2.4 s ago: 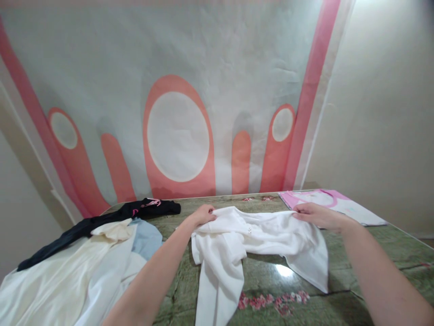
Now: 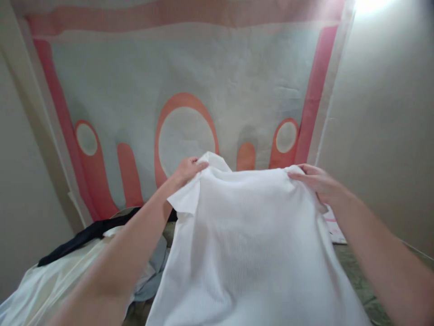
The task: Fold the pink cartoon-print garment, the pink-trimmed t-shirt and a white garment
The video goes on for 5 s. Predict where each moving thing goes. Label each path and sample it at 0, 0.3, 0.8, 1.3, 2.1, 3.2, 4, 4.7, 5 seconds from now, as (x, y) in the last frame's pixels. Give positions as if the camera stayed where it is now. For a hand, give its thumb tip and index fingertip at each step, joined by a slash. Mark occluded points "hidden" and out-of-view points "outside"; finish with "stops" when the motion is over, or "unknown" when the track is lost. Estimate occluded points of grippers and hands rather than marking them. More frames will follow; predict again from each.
white t-shirt: (251, 254) (244, 266) (243, 267) (236, 264) (246, 263) (257, 275) (253, 269) (247, 271) (248, 272)
left hand: (208, 165)/(202, 166) (215, 213)/(209, 206) (191, 218)/(190, 213) (208, 242)/(211, 234) (195, 298)/(193, 303) (252, 308)/(259, 281) (257, 281)/(257, 254) (237, 260)/(236, 239) (246, 268)/(246, 244)
right hand: (284, 180)/(284, 178) (278, 216)/(275, 214) (288, 219)/(284, 217) (267, 258)/(259, 248) (326, 277)/(330, 285) (337, 293)/(331, 289) (276, 258)/(269, 240) (270, 245)/(268, 231) (256, 240)/(253, 227)

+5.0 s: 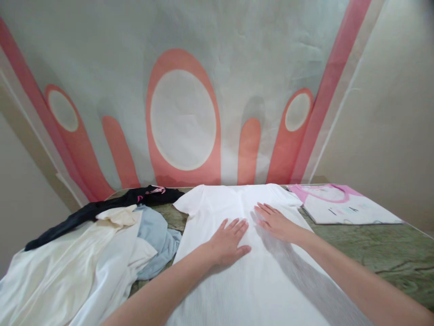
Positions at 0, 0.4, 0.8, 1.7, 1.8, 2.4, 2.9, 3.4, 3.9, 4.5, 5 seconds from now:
white t-shirt: (252, 252) (239, 250) (242, 248) (248, 240) (247, 241) (264, 242) (270, 245) (267, 250) (268, 248) (264, 246) (262, 238)
left hand: (251, 249)/(251, 226) (202, 213)/(198, 204) (188, 208)/(180, 198) (192, 190)/(191, 191) unknown

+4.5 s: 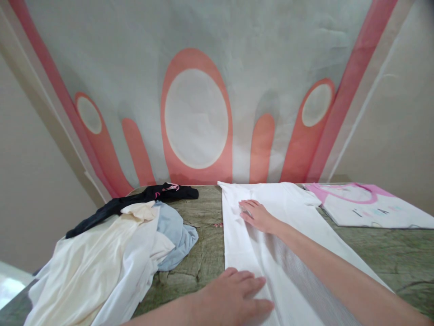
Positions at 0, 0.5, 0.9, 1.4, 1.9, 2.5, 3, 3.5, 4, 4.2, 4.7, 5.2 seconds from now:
white t-shirt: (281, 244) (278, 236) (278, 235) (278, 231) (278, 233) (279, 235) (278, 235) (279, 236) (280, 238) (280, 239) (281, 239) (278, 238)
left hand: outside/(274, 306) (241, 216)/(236, 203) (242, 220)/(236, 205) (223, 183)/(221, 180) (226, 176)/(225, 173) (233, 188)/(233, 184) (246, 199)/(242, 190) (254, 213)/(247, 204) (254, 199)/(252, 200) (253, 196)/(252, 198) (263, 212)/(257, 198) unknown
right hand: (243, 214)/(239, 205) (248, 191)/(247, 188) (259, 192)/(257, 191) (234, 218)/(233, 208) (241, 212)/(235, 211) (241, 216)/(235, 215) (275, 198)/(272, 196) (312, 209)/(308, 205) (312, 211)/(308, 207) (311, 211)/(307, 207) (315, 206)/(313, 202) (312, 194)/(314, 196)

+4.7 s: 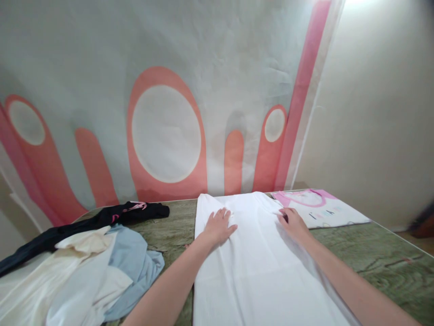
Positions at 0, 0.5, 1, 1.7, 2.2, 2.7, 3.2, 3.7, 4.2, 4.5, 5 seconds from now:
white t-shirt: (254, 254) (253, 252) (253, 251) (245, 255) (245, 263) (238, 265) (241, 263) (242, 268) (240, 266) (241, 261) (241, 262)
right hand: (281, 216)/(280, 212) (278, 204)/(280, 206) (269, 182)/(270, 184) (242, 210)/(237, 204) (293, 271)/(289, 262) outside (263, 244)/(256, 236) (280, 264)/(271, 264) (253, 247)/(248, 230) (249, 226)/(244, 219) (273, 265)/(269, 256)

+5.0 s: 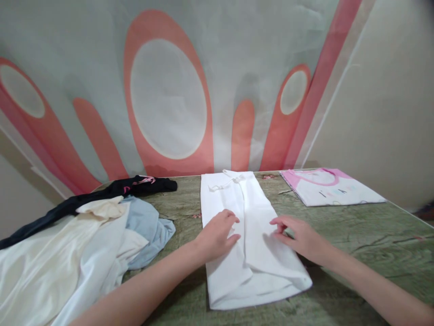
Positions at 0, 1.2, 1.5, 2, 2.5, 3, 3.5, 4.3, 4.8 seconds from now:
left hand: (238, 236)/(240, 224) (248, 273)/(252, 247) (249, 272)/(252, 246) (263, 268)/(272, 258) (275, 277)/(278, 274) unknown
right hand: (277, 234)/(273, 227) (293, 256)/(284, 263) (320, 272)/(300, 273) (327, 275)/(307, 274) (322, 273)/(316, 280) (283, 220)/(271, 209) (253, 219)/(249, 202) (247, 209)/(244, 200) (222, 193)/(225, 199)

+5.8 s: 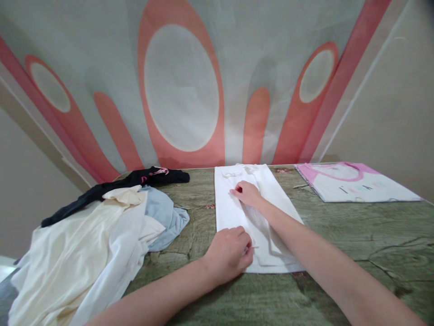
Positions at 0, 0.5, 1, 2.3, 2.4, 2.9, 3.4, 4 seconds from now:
white t-shirt: (253, 216) (255, 216) (256, 217) (255, 226) (256, 230) (255, 228) (254, 225) (253, 225)
left hand: (252, 251)/(249, 251) (255, 247)/(251, 244) (237, 229)/(230, 207) (247, 255)/(240, 220) (247, 269)/(241, 228) (222, 210)/(222, 202) (233, 211)/(226, 195) (229, 198)/(223, 185)
right hand: (232, 190)/(237, 194) (237, 191)/(237, 190) (230, 194)/(226, 189) (260, 214)/(258, 199) (262, 221)/(258, 205) (244, 200)/(244, 199) (238, 188)/(235, 190) (245, 187)/(240, 187)

